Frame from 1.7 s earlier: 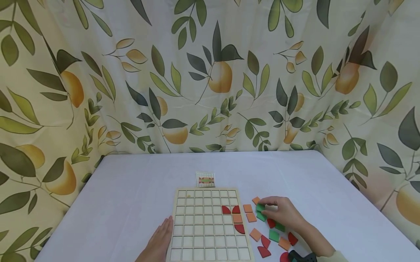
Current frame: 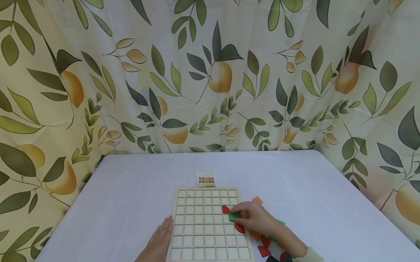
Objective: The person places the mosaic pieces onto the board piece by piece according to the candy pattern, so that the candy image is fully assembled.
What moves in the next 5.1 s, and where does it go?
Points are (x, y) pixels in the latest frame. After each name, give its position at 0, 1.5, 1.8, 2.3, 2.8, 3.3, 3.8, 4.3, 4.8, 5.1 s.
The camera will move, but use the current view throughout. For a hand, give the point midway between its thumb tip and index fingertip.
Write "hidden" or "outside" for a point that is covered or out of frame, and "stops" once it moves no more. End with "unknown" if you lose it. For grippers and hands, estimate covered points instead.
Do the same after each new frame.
right hand: (238, 216) (234, 219) (243, 219) (258, 223) (267, 236) (268, 240) (267, 239) (267, 239) (267, 238) (269, 234)

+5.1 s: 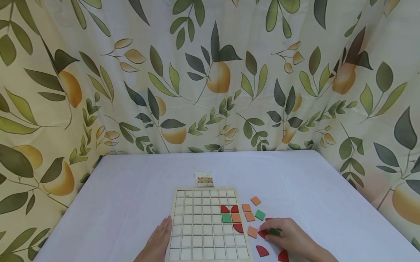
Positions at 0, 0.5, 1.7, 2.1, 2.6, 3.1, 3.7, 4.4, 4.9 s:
red quarter-circle tile: (262, 234) (262, 234) (240, 229) (234, 231) (231, 232) (228, 230) stops
right hand: (267, 234) (268, 235) (247, 229) (242, 231) (237, 231) (234, 229) stops

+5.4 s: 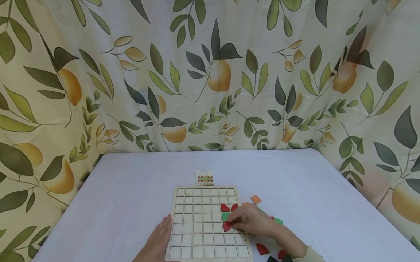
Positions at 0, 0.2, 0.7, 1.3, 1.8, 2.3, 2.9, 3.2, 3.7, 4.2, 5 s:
orange square tile: (256, 199) (256, 199) (256, 198) (255, 198) (255, 199) (252, 198) (238, 198) (228, 200) (218, 205) stops
right hand: (237, 223) (245, 215) (255, 203) (262, 199) (262, 200) (260, 198) (245, 199) (234, 200) (224, 205) stops

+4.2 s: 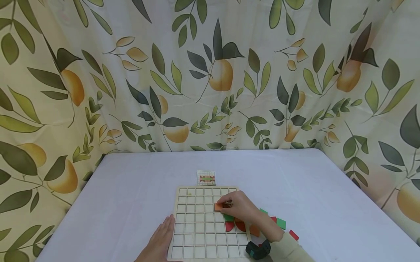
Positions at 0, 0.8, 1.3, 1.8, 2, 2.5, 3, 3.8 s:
green square tile: (263, 212) (263, 212) hidden hidden hidden (262, 213) (263, 211) (246, 207)
right hand: (225, 207) (225, 208) (236, 206) (256, 206) (261, 208) (266, 213) (268, 212) (252, 206)

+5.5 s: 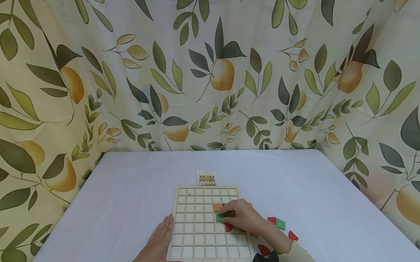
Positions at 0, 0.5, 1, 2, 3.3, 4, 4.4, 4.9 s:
orange square tile: (248, 207) (248, 207) (248, 207) (248, 207) (248, 205) (243, 205) (237, 208) (228, 216)
right hand: (227, 217) (226, 218) (227, 216) (253, 205) (254, 205) (248, 205) (243, 208) (234, 216)

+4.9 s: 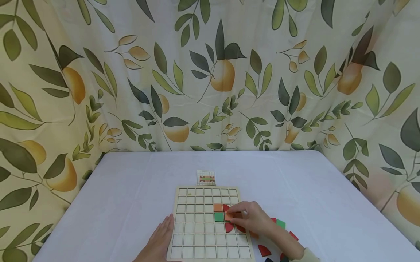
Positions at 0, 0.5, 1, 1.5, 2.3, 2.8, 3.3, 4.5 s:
orange square tile: (228, 216) (224, 222) (221, 226) stops
right hand: (234, 216) (229, 223) (227, 227) (226, 228) (226, 229) (237, 221) (250, 216) (257, 216)

